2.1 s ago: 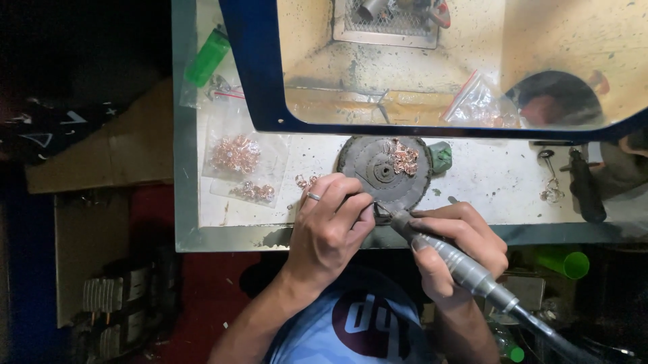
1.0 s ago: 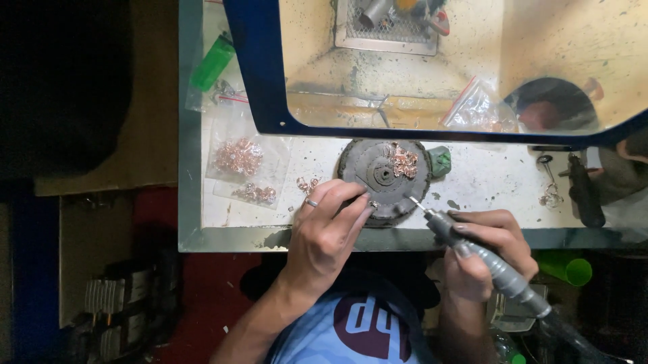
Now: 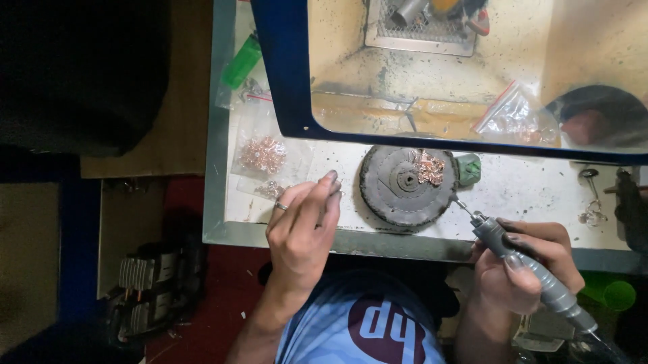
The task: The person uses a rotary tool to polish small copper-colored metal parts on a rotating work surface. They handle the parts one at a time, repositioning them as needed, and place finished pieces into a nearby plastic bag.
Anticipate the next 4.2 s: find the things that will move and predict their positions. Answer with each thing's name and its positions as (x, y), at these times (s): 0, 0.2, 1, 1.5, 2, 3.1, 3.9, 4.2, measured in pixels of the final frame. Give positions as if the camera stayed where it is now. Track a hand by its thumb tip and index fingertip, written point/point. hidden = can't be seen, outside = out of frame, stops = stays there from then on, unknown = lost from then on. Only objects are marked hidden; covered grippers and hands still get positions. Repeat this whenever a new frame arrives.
grey rotary tool handpiece: (533, 274) (540, 274) (540, 268) (539, 265) (523, 251) (491, 258) (488, 270) (491, 267)
small copper-colored metal part: (337, 189) (321, 181) hidden hidden hidden hidden hidden hidden
small copper-colored metal part: hidden hidden hidden (420, 157) (424, 196) (432, 230) (430, 240) (441, 242)
left hand: (339, 185)/(331, 177) (318, 183)/(317, 173) (402, 171)/(410, 159) (417, 169)/(415, 155) (413, 207)/(416, 194) (424, 238)/(427, 222) (418, 246)/(432, 232) (432, 245)/(436, 238)
right hand: (530, 260)/(515, 242) (544, 270)/(527, 243) (535, 266)/(524, 235) (520, 259)/(519, 231) (492, 249)/(517, 214) (446, 244)/(487, 228) (438, 254)/(487, 251) (451, 252)/(495, 254)

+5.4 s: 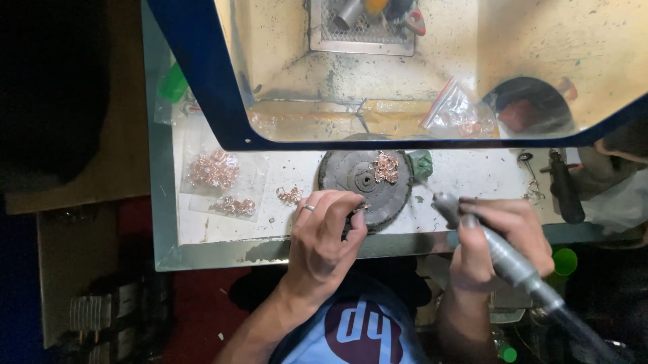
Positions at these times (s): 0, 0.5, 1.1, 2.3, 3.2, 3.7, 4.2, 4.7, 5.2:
grey rotary tool handpiece: (501, 253) (443, 268) (444, 262) (435, 273) (439, 274) (426, 263) (426, 263) (432, 273) (498, 242)
small copper-colored metal part: (363, 206) (358, 207) (360, 207) (360, 210) (356, 207) (359, 212) (372, 245) (373, 253) (368, 211)
left hand: (353, 208)/(357, 198) (354, 207)/(357, 197) (350, 204)/(362, 198) (349, 205)/(366, 198) (350, 205)/(361, 189) (355, 210)/(349, 199) (367, 240)/(358, 244) (370, 258)/(368, 248) (356, 210)/(366, 199)
right hand: (469, 223)/(473, 208) (408, 242)/(407, 230) (399, 230)/(401, 229) (400, 242)/(400, 234) (405, 246)/(406, 236) (400, 261)/(433, 227) (384, 259)/(415, 234) (392, 260)/(420, 247) (465, 223)/(468, 204)

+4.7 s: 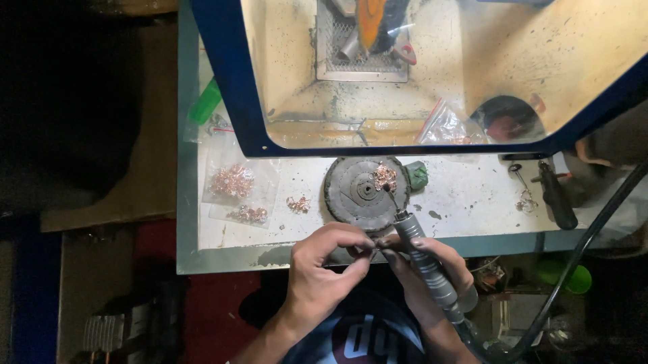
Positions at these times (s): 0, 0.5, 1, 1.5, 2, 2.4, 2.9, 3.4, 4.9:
grey rotary tool handpiece: (428, 267) (486, 236) (450, 275) (435, 267) (429, 271) (445, 273) (428, 271) (493, 263) (476, 248)
small copper-colored metal part: (374, 250) (368, 212) (367, 211) (363, 211) (361, 210) (363, 210) (363, 209) (315, 203) hidden
left hand: (371, 254)/(368, 243) (358, 212)/(365, 201) (359, 213)/(360, 200) (359, 212)/(359, 202) (359, 214)/(358, 202) (358, 215)/(357, 201) (362, 216)/(359, 199) (312, 208)/(311, 201) (361, 190)/(363, 189)
right hand: (392, 257)/(415, 243) (454, 218)/(458, 205) (416, 251)/(413, 240) (402, 240)/(399, 230) (397, 246)/(398, 234) (410, 248)/(409, 235) (399, 244)/(397, 232) (481, 249)/(476, 230) (450, 237)/(454, 217)

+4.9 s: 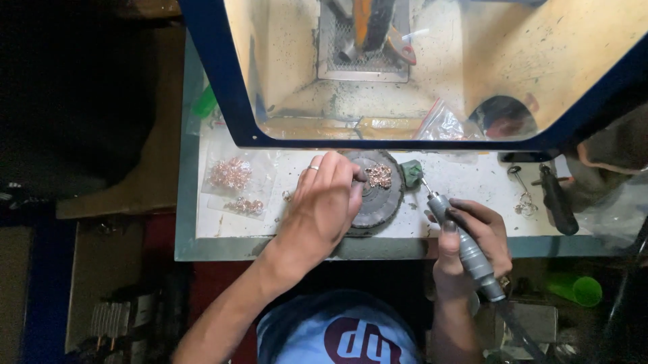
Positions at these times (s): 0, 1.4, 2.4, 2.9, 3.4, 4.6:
grey rotary tool handpiece: (466, 248) (425, 268) (466, 237) (424, 253) (426, 257) (460, 233)
small copper-colored metal part: (366, 178) (358, 205) (359, 204) (375, 233) (382, 243) (360, 210)
left hand: (354, 187)/(357, 185) (351, 205)/(355, 199) (352, 210)/(352, 206) (372, 233)/(369, 225) (377, 245)/(375, 234) (349, 210)/(354, 205)
right hand: (440, 235)/(447, 217) (401, 250)/(398, 237) (444, 218)/(451, 201) (398, 262)/(423, 222) (391, 247)/(410, 236) (433, 221)/(446, 197)

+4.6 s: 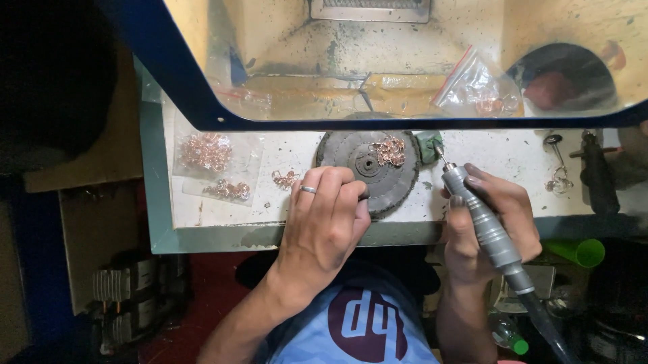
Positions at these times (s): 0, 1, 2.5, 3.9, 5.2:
grey rotary tool handpiece: (488, 230) (453, 271) (452, 271) (458, 273) (445, 270)
left hand: (350, 196)/(357, 193) (355, 198)/(358, 195) (351, 201)/(357, 195) (339, 202)/(352, 195) (344, 200)/(344, 200)
right hand: (457, 216)/(471, 180) (413, 248)/(415, 227) (414, 248)/(412, 225) (421, 249)/(425, 230) (404, 244)/(405, 226)

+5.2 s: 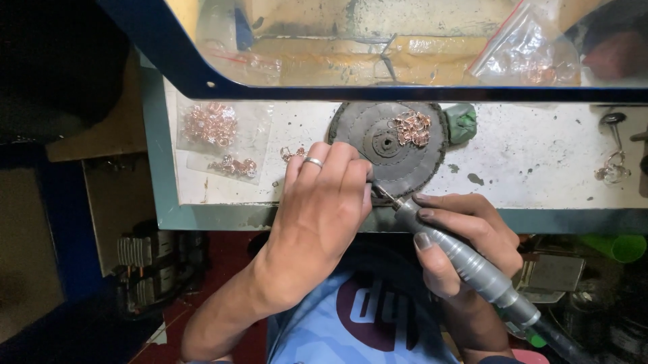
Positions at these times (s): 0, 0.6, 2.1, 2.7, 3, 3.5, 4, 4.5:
grey rotary tool handpiece: (470, 265) (477, 263) (500, 268) (544, 232) (479, 266) (473, 260) (473, 258) (494, 258)
left hand: (359, 180)/(359, 182) (358, 182)/(361, 177) (362, 188)/(370, 176) (347, 186)/(370, 158) (359, 180)/(382, 163) (359, 183)/(377, 163) (359, 177)/(375, 165) (353, 179)/(373, 159)
right hand: (424, 233)/(426, 213) (433, 234)/(436, 212) (461, 236)/(470, 214) (509, 192)/(526, 174) (435, 236)/(438, 213) (427, 235)/(430, 210) (426, 229)/(428, 208) (449, 232)/(451, 211)

